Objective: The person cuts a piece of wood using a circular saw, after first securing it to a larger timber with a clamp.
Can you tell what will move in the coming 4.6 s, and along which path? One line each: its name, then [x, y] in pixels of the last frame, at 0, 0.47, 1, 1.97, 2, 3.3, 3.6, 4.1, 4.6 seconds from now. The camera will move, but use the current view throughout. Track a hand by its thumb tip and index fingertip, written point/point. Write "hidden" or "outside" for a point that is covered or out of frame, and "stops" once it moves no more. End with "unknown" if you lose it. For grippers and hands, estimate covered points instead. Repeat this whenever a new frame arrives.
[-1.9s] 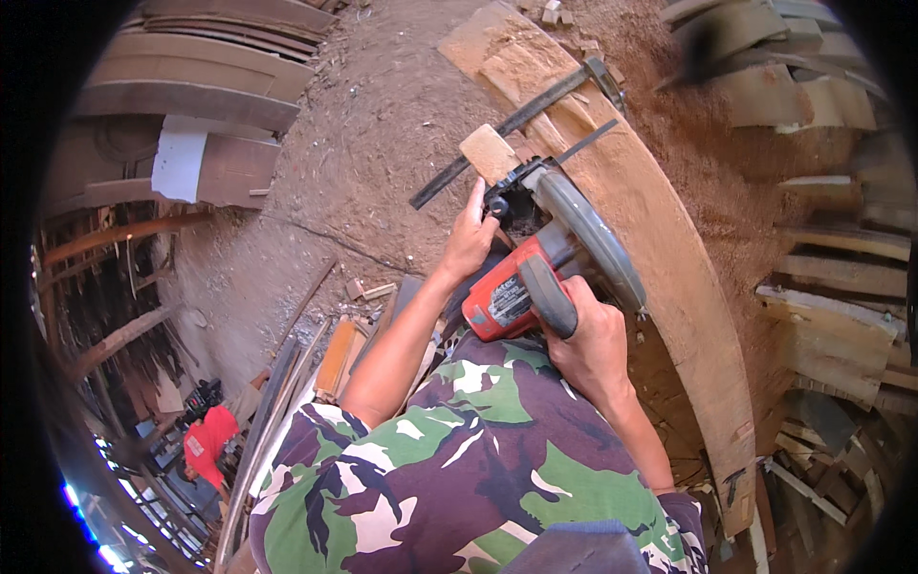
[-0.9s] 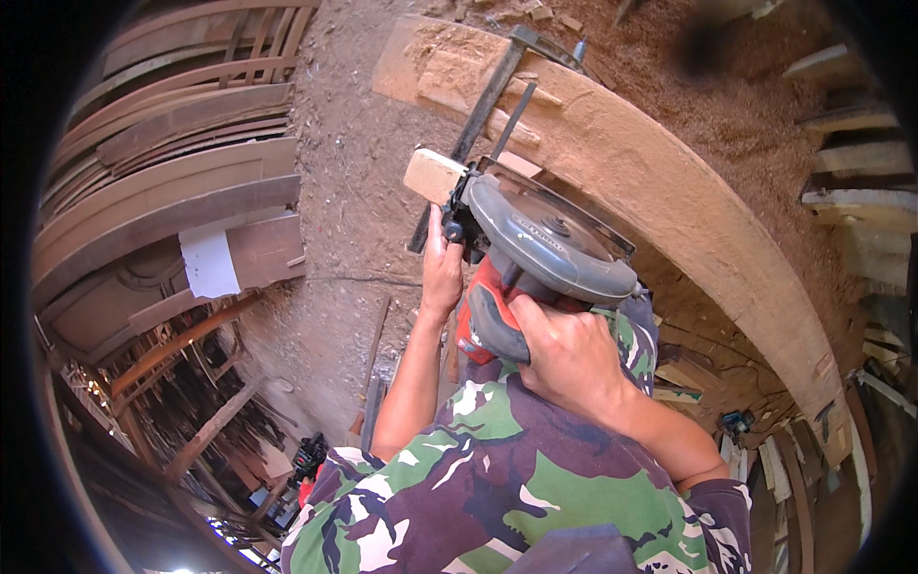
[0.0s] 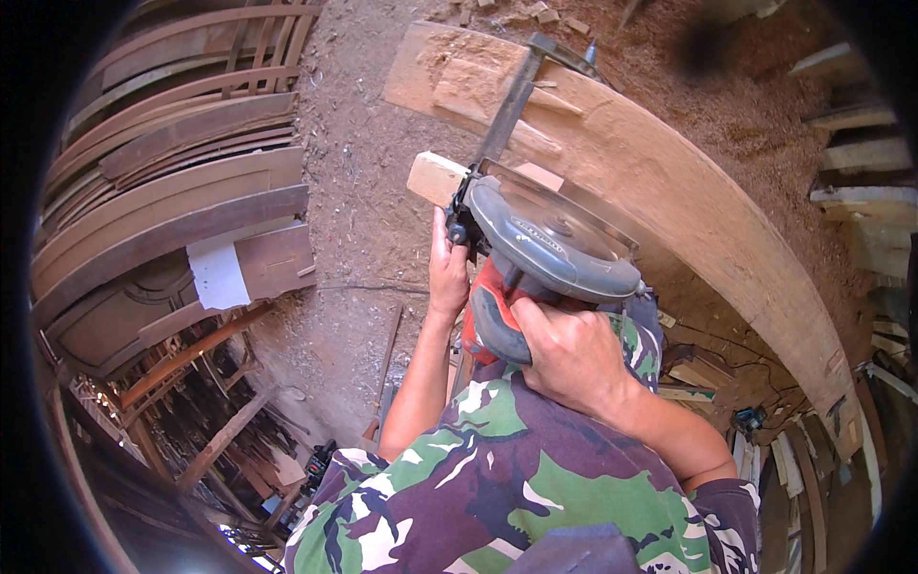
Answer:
red and grey circular saw: [524, 258] [512, 252] [451, 213] [382, 358] [381, 361] [322, 165] [328, 148] [440, 114] [468, 106]
left hand: [464, 228]/[441, 199] [452, 224]/[431, 194] [408, 199]/[396, 172] [345, 253]/[349, 243] [344, 244]/[348, 235] [322, 22]/[326, 23] outside [531, 98]/[569, 125] [557, 116]/[592, 144]
right hand: [533, 336]/[531, 324] [516, 332]/[513, 314] [442, 289]/[429, 262] [375, 383]/[388, 384] [373, 387]/[387, 388] [304, 173]/[326, 184] [305, 145]/[326, 160] [380, 82]/[385, 104] [414, 67]/[421, 98]

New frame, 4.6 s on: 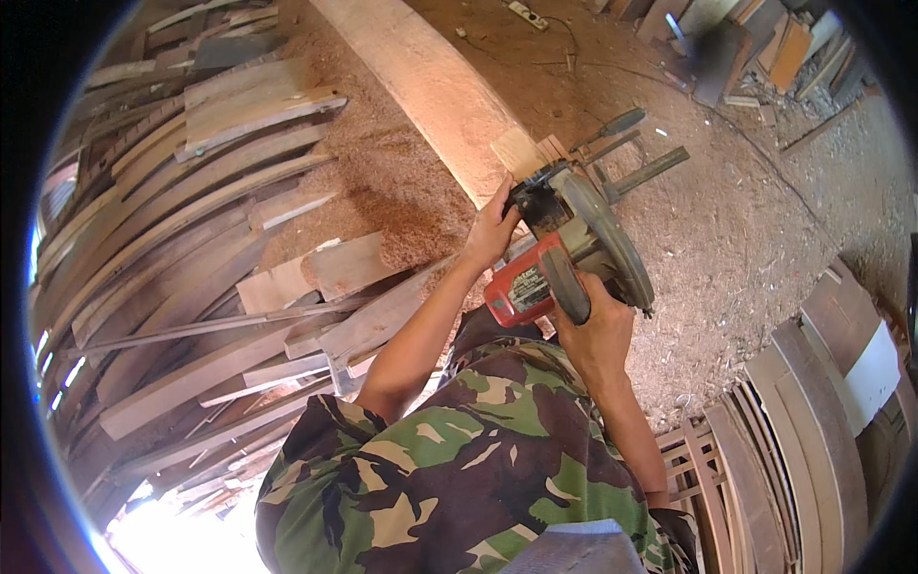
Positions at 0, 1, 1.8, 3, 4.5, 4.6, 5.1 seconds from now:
red and grey circular saw: [562, 251] [619, 225] [613, 195] [525, 155] [801, 481] [812, 472] [905, 278]
left hand: [518, 208]/[506, 176] [494, 192]/[480, 159] [492, 179]/[476, 151] [445, 131]/[445, 107] [580, 226]/[569, 209] [533, 195]/[511, 185] [515, 147]/[480, 165]
right hand: [557, 300]/[569, 276] [538, 308]/[549, 275] [530, 290]/[542, 267] [471, 210]/[485, 183] [742, 431]/[759, 417] [749, 422]/[767, 406] [837, 286]/[848, 259]

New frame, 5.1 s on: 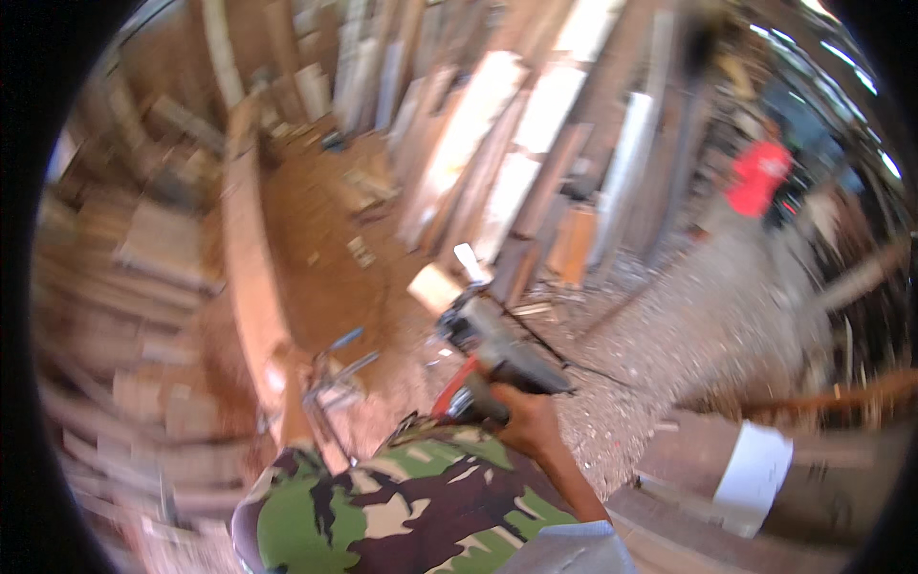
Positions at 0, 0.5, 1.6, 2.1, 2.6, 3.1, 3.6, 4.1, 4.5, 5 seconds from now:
red and grey circular saw: [485, 359] [429, 228] [253, 188] [234, 206] [240, 204] [230, 205] stops
left hand: [293, 347]/[271, 355] [295, 360]/[283, 370] [328, 388]/[309, 410] [410, 345]/[420, 370] [375, 329]/[380, 352] [360, 341]/[364, 346] [354, 339]/[359, 345] [347, 332]/[355, 346] stops
right hand: [493, 418]/[496, 390] [457, 261]/[452, 244] [260, 186]/[257, 184] [243, 208]/[240, 204] [243, 211]/[237, 201] [277, 322]/[261, 340] [302, 362]/[292, 382] [297, 355]/[287, 380] [303, 359]/[291, 383] [294, 350]/[289, 371]

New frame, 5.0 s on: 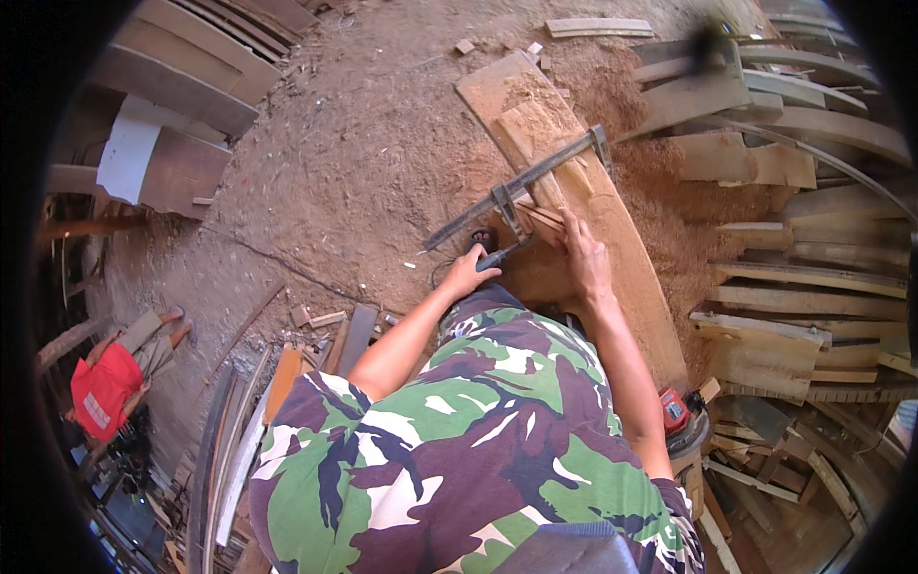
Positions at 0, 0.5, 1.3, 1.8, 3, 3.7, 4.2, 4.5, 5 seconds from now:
metal bar clamp: [506, 192] [501, 188] [501, 181] [500, 185] [499, 185] [517, 172] [511, 179] [506, 181] [509, 187]
short wooden block: [542, 221] [580, 246] [614, 237] [608, 238] [480, 267] [495, 263] [559, 256] [544, 232] [548, 230]
left hand: [500, 266]/[486, 259] [493, 261]/[480, 262] [487, 262]/[477, 247] [489, 268]/[479, 253] [464, 269]/[468, 257] [498, 185]/[488, 186] [495, 192]/[481, 198] [498, 192]/[476, 205] [499, 194]/[480, 219]
right hand: [561, 238]/[566, 209] [606, 247]/[620, 206] [617, 265]/[634, 250] [602, 255]/[620, 243] [497, 286]/[503, 266] [503, 282]/[514, 269] [563, 263]/[577, 249] [544, 238]/[557, 222] [545, 236]/[560, 222]

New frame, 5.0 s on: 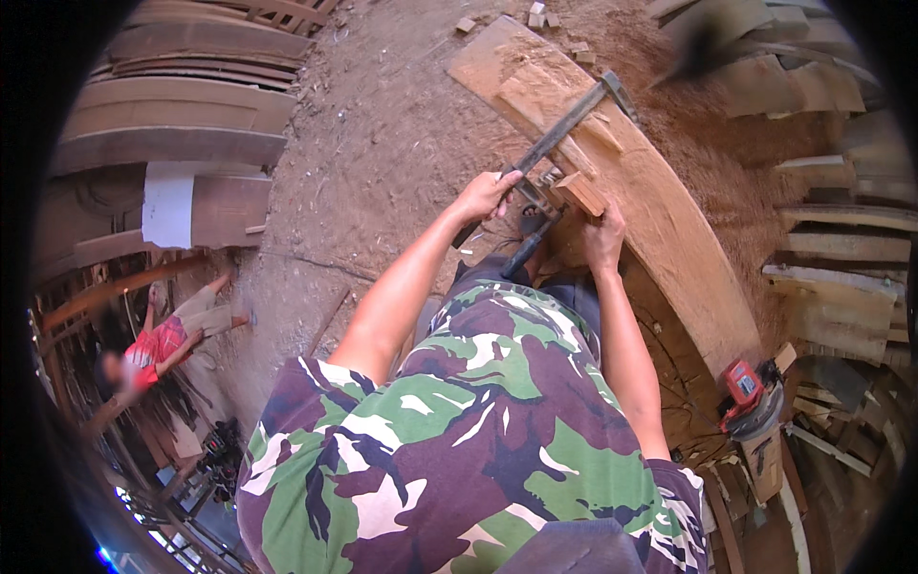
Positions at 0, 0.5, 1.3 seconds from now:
right hand: [577, 207]/[590, 189] [539, 229]/[536, 232] [526, 229]/[525, 230]

